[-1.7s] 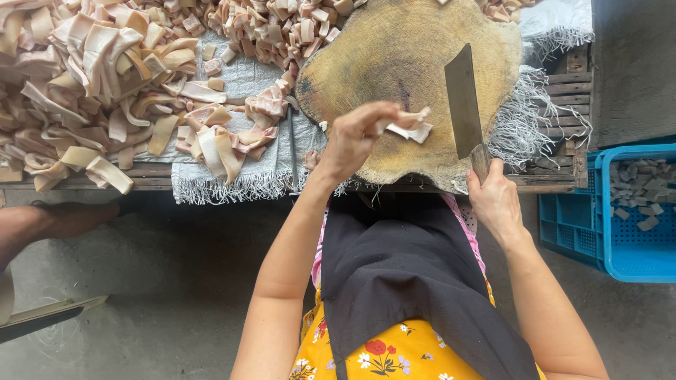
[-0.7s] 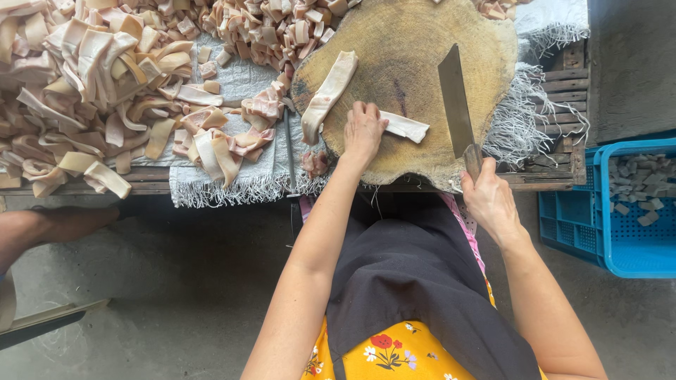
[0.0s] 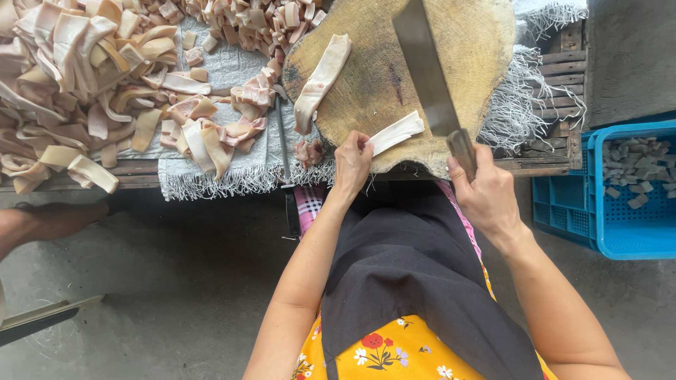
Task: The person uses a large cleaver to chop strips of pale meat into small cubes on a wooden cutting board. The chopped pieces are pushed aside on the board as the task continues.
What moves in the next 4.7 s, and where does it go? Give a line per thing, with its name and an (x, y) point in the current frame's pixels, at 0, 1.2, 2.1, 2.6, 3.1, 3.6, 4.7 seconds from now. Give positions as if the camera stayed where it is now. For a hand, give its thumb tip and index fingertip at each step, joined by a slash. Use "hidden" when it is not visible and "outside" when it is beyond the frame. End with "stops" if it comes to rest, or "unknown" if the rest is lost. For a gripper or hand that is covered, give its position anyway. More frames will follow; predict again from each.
large steel cleaver: (430, 79) (417, 74) (403, 101) (402, 146) (438, 121) (419, 101) (398, 99)
short white meat strip: (394, 134) (389, 137) (386, 136) (409, 125) hidden hidden hidden
long pale meat strip: (322, 80) (322, 80) (322, 80) (320, 81) (363, 67) (365, 146) (360, 152)
left hand: (370, 142)/(366, 138) (373, 141)/(370, 139) (349, 128)/(349, 125) (305, 110)/(296, 116) (358, 67)/(362, 67) (337, 156)/(332, 155) (342, 155)/(339, 153)
right hand: (454, 161)/(467, 147) (430, 161)/(446, 147) (428, 172)/(440, 160) (439, 203)/(451, 190) (452, 181)/(463, 175) (441, 164)/(456, 155) (429, 162)/(444, 157)

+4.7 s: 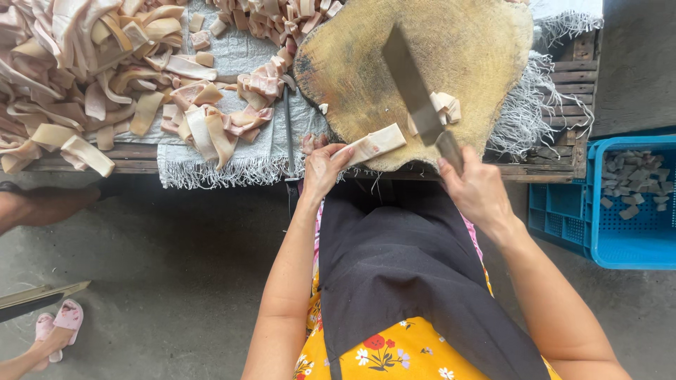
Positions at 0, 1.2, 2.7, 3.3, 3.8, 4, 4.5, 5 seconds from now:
large steel cleaver: (414, 93) (430, 70) (393, 113) (386, 117) (383, 118) (385, 115) (484, 93) (356, 36)
long pale meat strip: (370, 146) (386, 140) (390, 135) (389, 134) (386, 134) hidden hidden hidden
bunch of pale meat cubes: hidden hidden (434, 108) (434, 108) (434, 108) (434, 108) (424, 113) (341, 55)
left hand: (351, 148)/(347, 147) (370, 143)/(359, 146) (373, 140)/(366, 137) (376, 136)/(370, 133) (366, 131)/(361, 126) (381, 139)/(374, 132) (413, 144)/(384, 105) (365, 79)/(332, 45)
right hand: (443, 159)/(458, 155) (435, 163)/(452, 148) (418, 172)/(432, 159) (416, 172)/(430, 163) (407, 179)/(422, 170) (418, 173)/(429, 170) (481, 158)/(498, 155) (379, 106)/(393, 95)

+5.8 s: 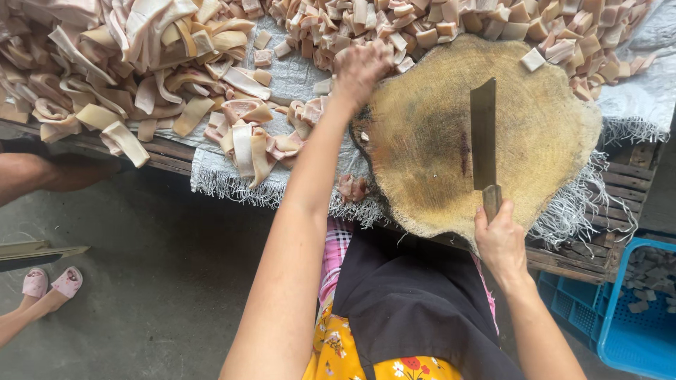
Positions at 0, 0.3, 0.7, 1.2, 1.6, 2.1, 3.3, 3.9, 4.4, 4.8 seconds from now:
large steel cleaver: (485, 141) (479, 139) (477, 135) (480, 134) (475, 131) (475, 133) (476, 133) (475, 181) (454, 149) (470, 158)
handful of pink meat pieces: (307, 114) (307, 114) (315, 144) (302, 54) hidden hidden hidden hidden hidden hidden
pale meat strip with tan skin: hidden hidden hidden hidden hidden hidden (287, 77) (414, 182) (411, 187) (434, 167)
curled white and tan meat strip: hidden hidden hidden hidden hidden hidden (277, 88) (393, 173) (386, 189) (390, 183)
left hand: (372, 65)/(390, 57) (320, 48)/(310, 23) (322, 140)/(315, 128) (310, 57)/(312, 44) (310, 64)/(324, 79) (322, 72)/(319, 76) (282, 78)/(283, 83) (410, 191)/(396, 169) (388, 196)/(379, 184) (386, 192)/(382, 177)
right hand: (479, 207)/(498, 205) (477, 205)/(497, 201) (477, 198)/(497, 199) (476, 197)/(496, 198) (475, 197)/(497, 194) (474, 198)/(495, 195) (476, 198)/(496, 197) (482, 247)/(498, 237) (456, 237)/(475, 228) (478, 240)/(495, 231)

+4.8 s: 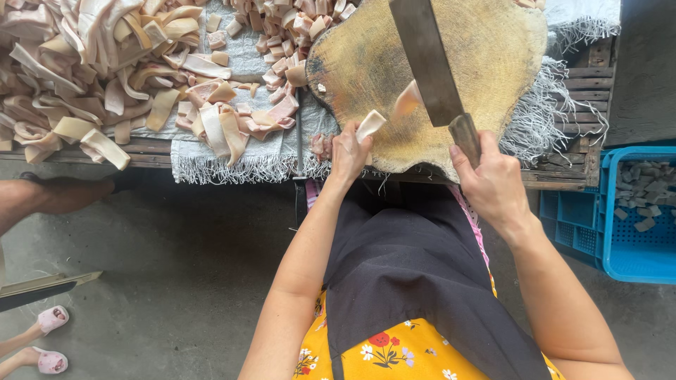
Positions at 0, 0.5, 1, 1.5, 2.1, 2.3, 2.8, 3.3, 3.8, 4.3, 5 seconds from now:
large steel cleaver: (432, 69) (483, 113) (498, 111) (449, 64) (461, 59) (418, 107) (409, 111) (405, 92) (443, 74) (428, 124) (441, 89)
pale meat strip with tan skin: (408, 100) (435, 79) (442, 95) (406, 130) (412, 129) (414, 130) (419, 128) (421, 129) hidden hidden hidden
curled white and tan meat strip: (369, 126) (343, 66) (337, 78) (337, 78) (337, 78) (337, 78) (337, 78) (337, 78) (337, 78) (330, 83) (402, 144)
left hand: (367, 136)/(361, 123) (366, 93)/(358, 59) (430, 102)/(429, 102) (384, 135)/(380, 132) (392, 133)/(388, 131) (392, 133)/(389, 131) (394, 133)/(389, 132) (382, 129)/(378, 115) (370, 121)/(361, 96) (328, 90)/(321, 85) (375, 145)/(369, 145)
right hand: (453, 149)/(470, 140) (484, 176)/(502, 169) (493, 176)/(506, 178) (462, 154)/(476, 144) (463, 145)/(478, 137) (440, 166)/(456, 159) (428, 169)/(445, 165) (427, 173)/(445, 165) (456, 168)/(466, 162) (454, 186)/(468, 182) (458, 163)/(473, 149)

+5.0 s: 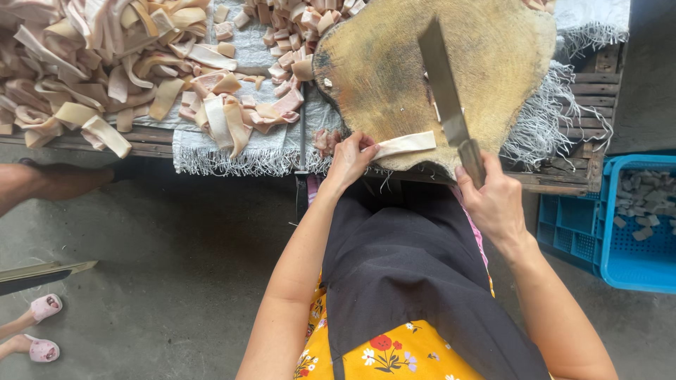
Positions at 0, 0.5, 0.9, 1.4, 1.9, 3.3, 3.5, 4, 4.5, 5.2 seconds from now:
large steel cleaver: (445, 91) (430, 94) (410, 116) (395, 110) (502, 67) (518, 92) (515, 93) (512, 92) (506, 89) (388, 123)
bunch of white meat cubes: (446, 110) (446, 110) (446, 110) (446, 110) (427, 110) hidden hidden hidden hidden hidden
small pale meat piece: hidden hidden hidden hidden hidden hidden hidden (265, 76) (379, 115) (371, 128)
left hand: (377, 145)/(370, 145) (377, 146)/(372, 144) (384, 141)/(376, 140) (385, 140)/(381, 137) (397, 129)/(397, 117) (288, 40)/(284, 1) (305, 74)/(311, 55) (274, 71)/(274, 75) (379, 131)/(378, 124) (368, 125)/(359, 123)
right hand: (459, 166)/(475, 152) (451, 160)/(465, 156) (432, 172)/(447, 166) (420, 173)/(435, 159) (495, 143)/(507, 140) (503, 158)/(519, 166) (503, 158)/(519, 164) (500, 158)/(518, 162) (498, 159)/(516, 159) (417, 187)/(428, 173)

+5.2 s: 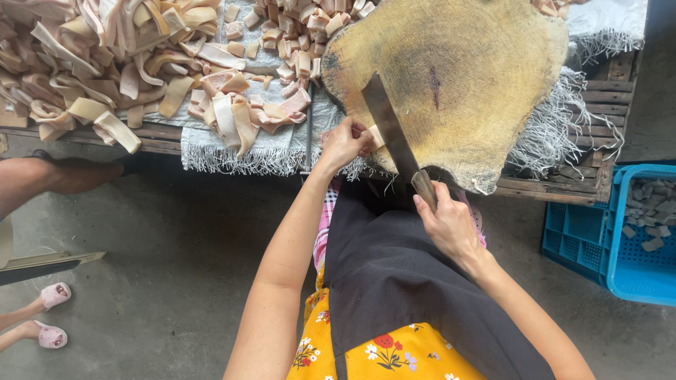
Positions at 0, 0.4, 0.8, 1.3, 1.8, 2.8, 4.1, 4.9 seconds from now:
large steel cleaver: (392, 133) (382, 136) (358, 84) (441, 105) (475, 116) (474, 118) (441, 78) (444, 76)
pink meat strip: (289, 107) (289, 107) (289, 107) (289, 107) (290, 102) (400, 137) (407, 144) (399, 144)
left hand: (372, 133)/(362, 130) (371, 132)/(364, 131) (369, 134)/(366, 131) (382, 139)/(369, 122) (280, 85)/(274, 51) (392, 136)/(386, 148) (391, 151)/(389, 149) (385, 146)/(384, 140)
right hand: (418, 197)/(429, 184) (408, 194)/(423, 185) (380, 133)/(398, 126) (457, 171)/(474, 154) (476, 181)/(494, 178) (476, 181)/(493, 180) (455, 147)/(469, 139) (452, 165)/(468, 148)

